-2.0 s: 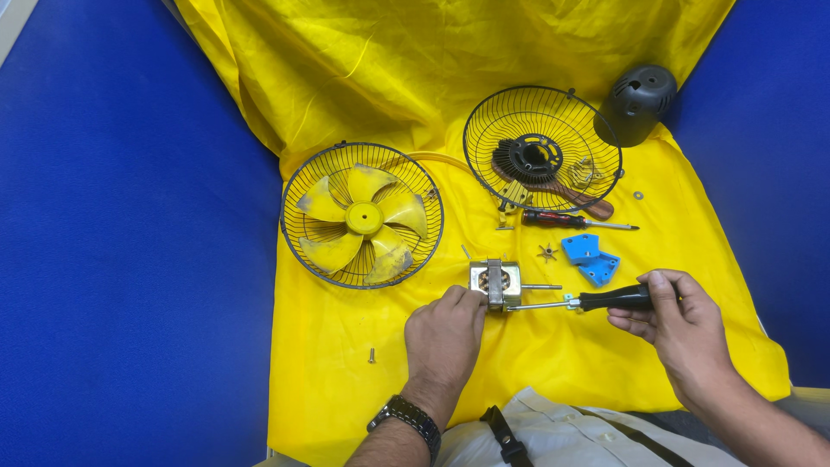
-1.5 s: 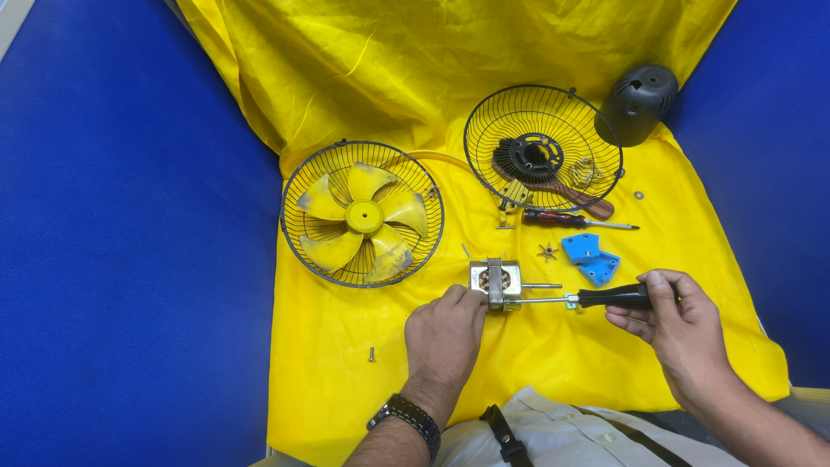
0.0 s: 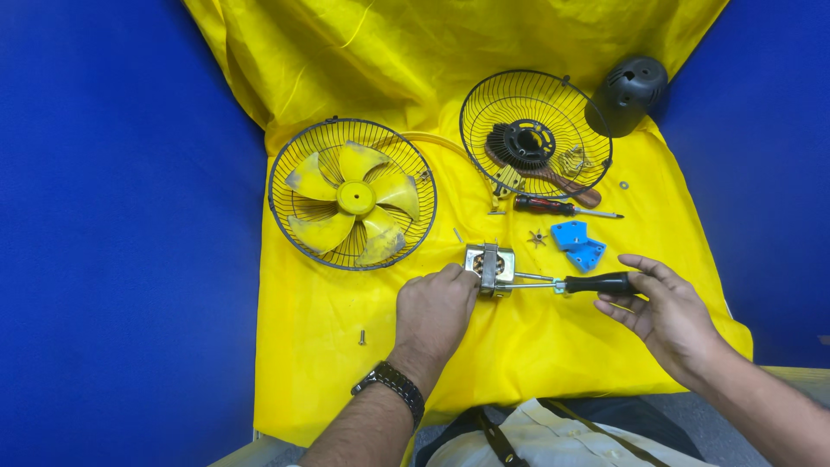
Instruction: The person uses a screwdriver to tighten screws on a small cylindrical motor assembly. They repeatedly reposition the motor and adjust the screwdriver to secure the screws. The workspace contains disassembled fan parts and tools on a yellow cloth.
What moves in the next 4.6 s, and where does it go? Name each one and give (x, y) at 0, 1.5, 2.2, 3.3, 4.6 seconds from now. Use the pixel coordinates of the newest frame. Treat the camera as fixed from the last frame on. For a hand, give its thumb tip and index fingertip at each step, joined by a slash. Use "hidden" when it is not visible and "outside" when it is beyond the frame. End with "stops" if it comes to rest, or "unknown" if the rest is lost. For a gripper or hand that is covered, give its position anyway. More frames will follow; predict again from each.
left hand: (476, 288)/(470, 288) (471, 294)/(462, 298) (475, 293)/(469, 291) (458, 292)/(463, 288) (462, 292)/(456, 289)
right hand: (638, 272)/(620, 262) (639, 284)/(619, 293) (640, 272)/(629, 255) (633, 285)/(623, 267) (628, 284)/(612, 288)

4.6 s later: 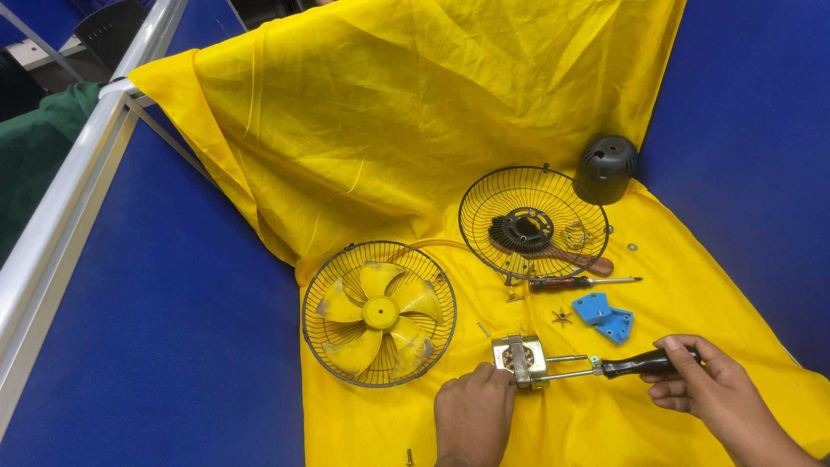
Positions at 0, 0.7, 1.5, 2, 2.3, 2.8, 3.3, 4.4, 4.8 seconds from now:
right hand: (676, 348)/(662, 354) (673, 346)/(655, 327) (677, 344)/(658, 343) (684, 338)/(657, 334) (678, 340)/(661, 340) (676, 347)/(662, 345) (674, 351)/(661, 347) (674, 360)/(655, 351) (683, 354)/(655, 359)

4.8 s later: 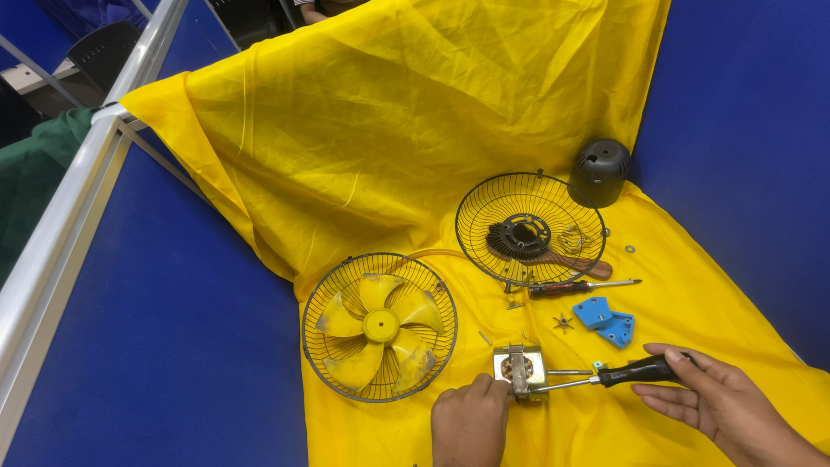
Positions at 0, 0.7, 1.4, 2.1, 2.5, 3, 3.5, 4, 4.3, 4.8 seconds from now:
black-handled screwdriver: (612, 376) (618, 380) (614, 378) (613, 373) (614, 375) (613, 373) (613, 364) (613, 363) (611, 360) (606, 358)
left hand: (504, 397)/(500, 400) (505, 440)/(513, 421) (522, 439)/(505, 370) (514, 404)/(493, 361) (514, 407)/(495, 367) stops
right hand: (682, 356)/(654, 362) (678, 353)/(657, 372) (676, 352)/(654, 369) (681, 350)/(653, 342) (682, 353)/(660, 350) (692, 349)/(661, 335) (683, 342)/(662, 324) (685, 341)/(661, 323) (671, 327)/(651, 320) (669, 330)/(652, 311)

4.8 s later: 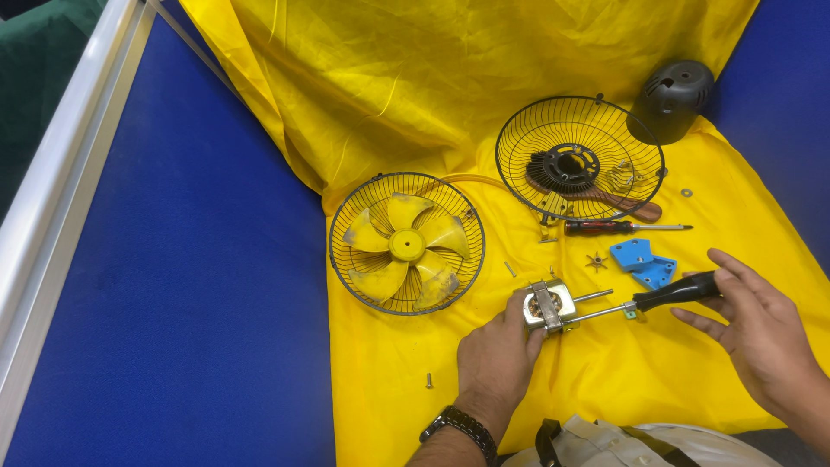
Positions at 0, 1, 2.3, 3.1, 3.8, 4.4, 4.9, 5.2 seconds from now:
black-handled screwdriver: (646, 301) (650, 296) (652, 291) (720, 323) (701, 321) (684, 323) stops
left hand: (543, 333)/(525, 298) (544, 332)/(527, 295) (545, 337)/(524, 293) (573, 342)/(535, 290) (581, 302)/(533, 265) (519, 332)/(513, 319) (525, 316)/(519, 314) (525, 286)/(520, 286)
right hand: (726, 278)/(708, 259) (726, 276)/(712, 253) (717, 271)/(707, 257) (794, 308)/(792, 310) (763, 313)/(762, 307) (755, 326)/(751, 323) (735, 343)/(741, 317) (735, 343)/(745, 323)

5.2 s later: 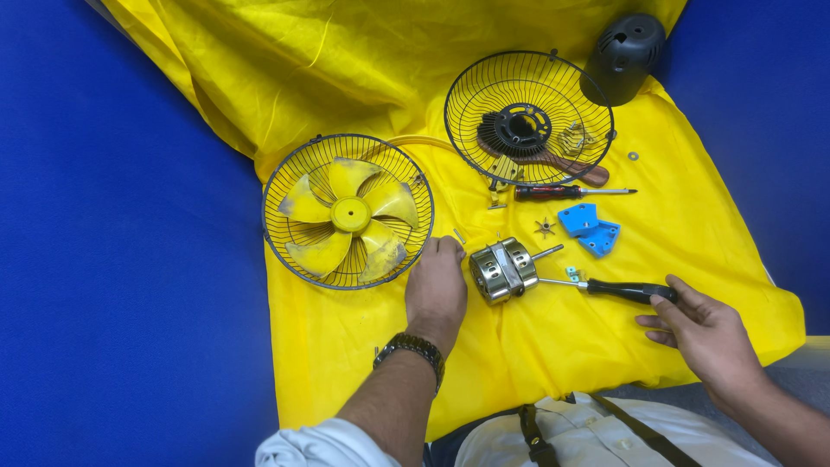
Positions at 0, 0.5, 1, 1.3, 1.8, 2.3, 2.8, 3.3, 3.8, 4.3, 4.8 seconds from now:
long thin silver screw: (459, 236) (461, 240) (464, 243) (466, 249) (465, 234) (549, 308) (581, 301) (534, 284) (520, 286) (511, 290) (507, 291)
left hand: (460, 255)/(456, 255) (454, 255)/(457, 241) (454, 244)/(454, 239) (459, 251)/(454, 252) (459, 240)/(453, 243) (542, 314)/(532, 315) (508, 305)/(503, 304) (482, 295)/(481, 295) (486, 293)/(483, 292) (480, 294)/(477, 301) (488, 293)/(475, 299)
right hand: (658, 302)/(669, 282) (660, 302)/(648, 292) (661, 302)/(648, 293) (664, 301)/(651, 292) (671, 304)/(673, 286) (576, 319)/(556, 294) (606, 307)/(602, 292) (554, 281)/(557, 274) (539, 284)/(540, 277) (529, 292)/(525, 282) (526, 290)/(525, 284)

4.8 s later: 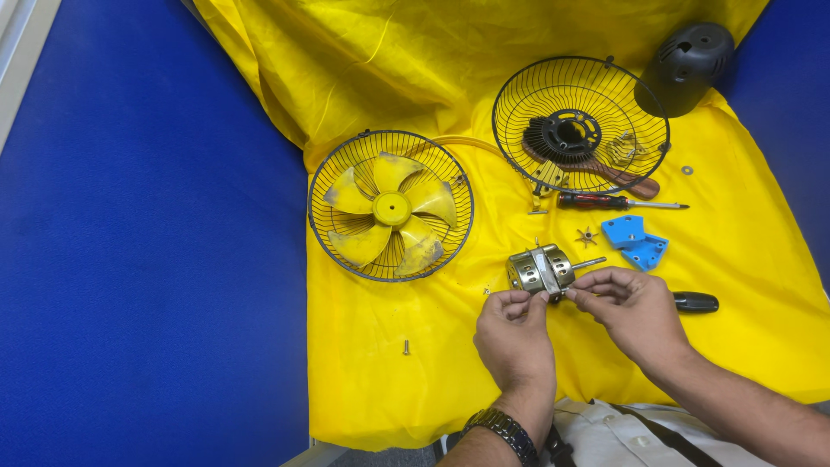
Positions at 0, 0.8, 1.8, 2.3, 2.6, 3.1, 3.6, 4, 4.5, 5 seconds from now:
left hand: (542, 294)/(528, 299) (539, 303)/(534, 301) (500, 317)/(490, 314) (539, 305)/(532, 303) (539, 302)/(532, 304) (538, 299)/(533, 302) (535, 295)/(532, 302) (543, 298)/(539, 301) (554, 308)/(541, 296) (544, 296)/(543, 296)

